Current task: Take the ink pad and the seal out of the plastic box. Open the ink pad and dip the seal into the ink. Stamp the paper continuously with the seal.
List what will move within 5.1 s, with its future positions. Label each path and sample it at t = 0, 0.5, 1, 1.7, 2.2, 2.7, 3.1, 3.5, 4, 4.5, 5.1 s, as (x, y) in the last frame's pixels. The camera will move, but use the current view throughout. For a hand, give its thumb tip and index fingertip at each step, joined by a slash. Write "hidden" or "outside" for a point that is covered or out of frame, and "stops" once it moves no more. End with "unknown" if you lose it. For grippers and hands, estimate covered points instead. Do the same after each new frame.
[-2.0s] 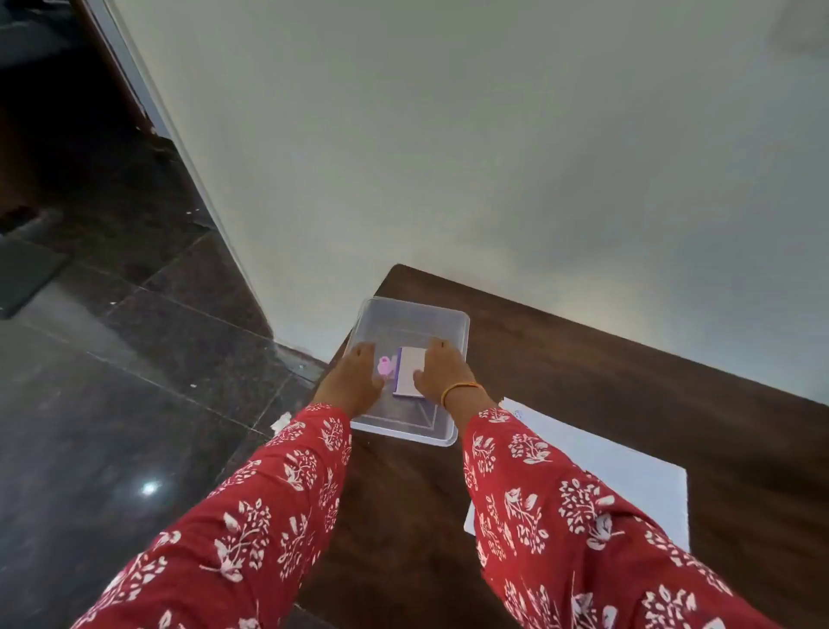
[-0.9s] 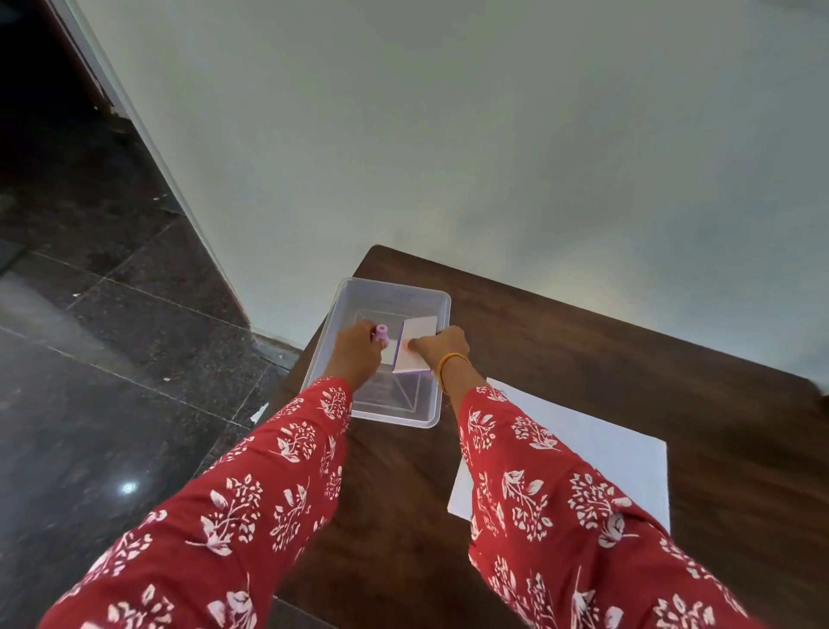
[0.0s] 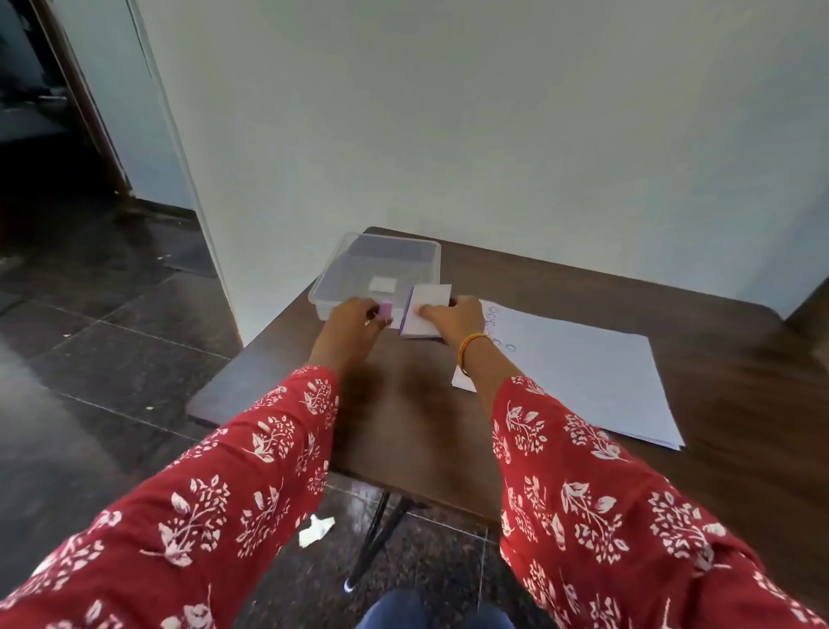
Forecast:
small pink seal stamp: (385, 311) (370, 352) (362, 339) (362, 339) (362, 339) (356, 336) (356, 336) (373, 335) (384, 354) (406, 347) (533, 338)
purple ink pad: (424, 314) (403, 374) (376, 373) (376, 373) (376, 373) (376, 373) (376, 373) (376, 373) (373, 369) (392, 362) (387, 358)
white ink pad lid: (426, 310) (408, 365) (397, 361) (421, 361) (436, 361) stops
left hand: (386, 319)/(379, 316) (374, 355)/(366, 348) (363, 373)/(359, 357) (358, 371)/(355, 352) (357, 345)/(350, 334) (363, 345)/(354, 343) (366, 342)/(355, 342) (363, 347)/(358, 335) (396, 380)/(376, 344) (418, 388)/(389, 330) (507, 392)/(468, 343)
right hand: (414, 309)/(434, 307) (397, 357)/(428, 350) (386, 382)/(413, 332) (415, 381)/(440, 330) (367, 337)/(383, 331) (358, 327)/(366, 343) (361, 334)/(360, 344) (383, 334)/(383, 336) (390, 347)/(387, 340) (420, 344)/(413, 336) (531, 340)/(527, 330)

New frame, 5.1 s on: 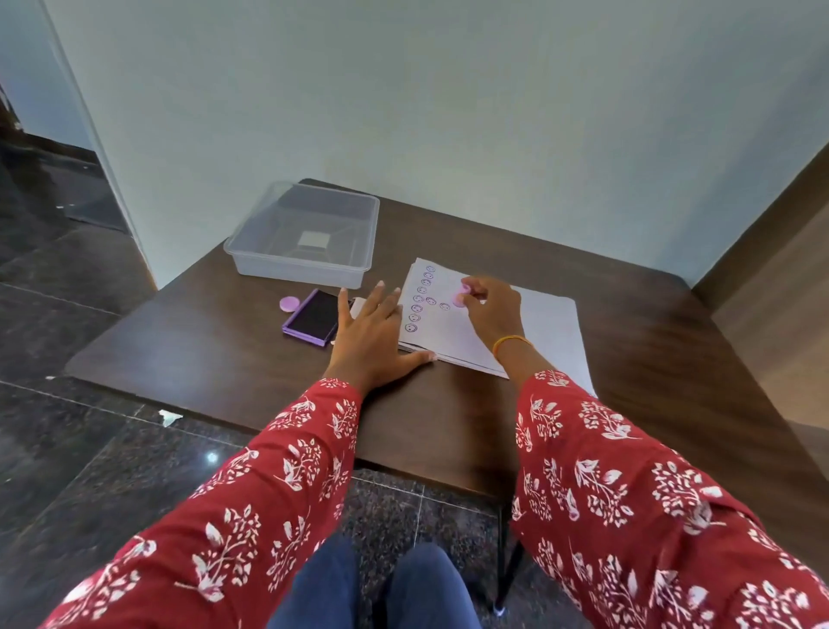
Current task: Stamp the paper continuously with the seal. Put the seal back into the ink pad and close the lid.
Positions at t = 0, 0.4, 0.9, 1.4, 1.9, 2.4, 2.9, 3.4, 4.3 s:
small pink seal stamp: (462, 296) (461, 299) (458, 302) (469, 293) (474, 305) (473, 306) (473, 308) (463, 293) (289, 287)
left hand: (436, 351)/(400, 303) (433, 348)/(395, 303) (433, 348)/(393, 305) (433, 348)/(394, 306) (432, 348)/(393, 307) (432, 348)/(394, 305) (431, 348)/(393, 304) (398, 343)/(366, 308) (283, 303)/(272, 296)
right hand: (464, 300)/(461, 290) (468, 300)/(459, 294) (466, 301)/(460, 296) (474, 299)/(470, 292) (484, 304)/(476, 299) (480, 304)/(477, 299) (477, 306)/(476, 298) (457, 300)/(461, 287) (292, 292)/(290, 288)

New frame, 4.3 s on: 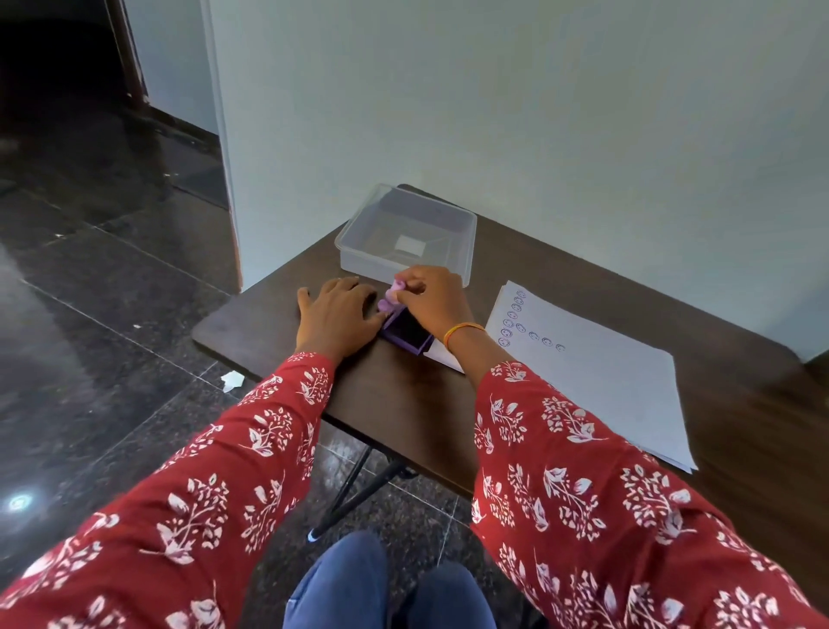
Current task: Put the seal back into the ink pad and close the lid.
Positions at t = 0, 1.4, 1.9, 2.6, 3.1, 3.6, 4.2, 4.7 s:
white ink pad lid: (443, 354) (443, 354) (455, 344) (433, 328) (426, 331) (412, 325) stops
left hand: (385, 305)/(372, 296) (385, 308)/(378, 296) (379, 322)/(364, 302) (377, 315)/(386, 304) (381, 319)/(392, 310) (380, 319)/(388, 314) (402, 311)/(386, 321) (388, 292)/(372, 321)
right hand: (397, 296)/(395, 292) (380, 299)/(384, 294) (435, 352)/(465, 301) (420, 353)/(448, 303) (410, 356)/(439, 314) (395, 349)/(423, 320) (390, 350)/(416, 312) (417, 324)/(420, 318)

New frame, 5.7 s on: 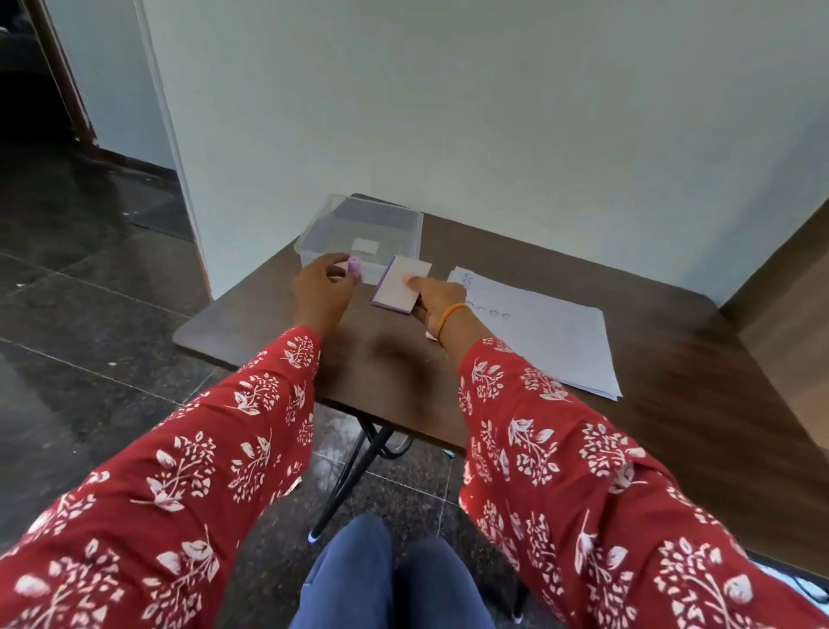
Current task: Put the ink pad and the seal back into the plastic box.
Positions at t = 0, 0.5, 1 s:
small pink seal stamp: (354, 267) (354, 209) (352, 224)
purple ink pad: (399, 287) (398, 224) (381, 231)
white ink pad lid: (402, 283) (398, 231) (381, 243)
left hand: (360, 255)/(355, 259) (355, 207)/(356, 225) (350, 226)/(350, 235)
right hand: (401, 279)/(411, 279) (396, 225)/(403, 234) (385, 232)/(393, 237)

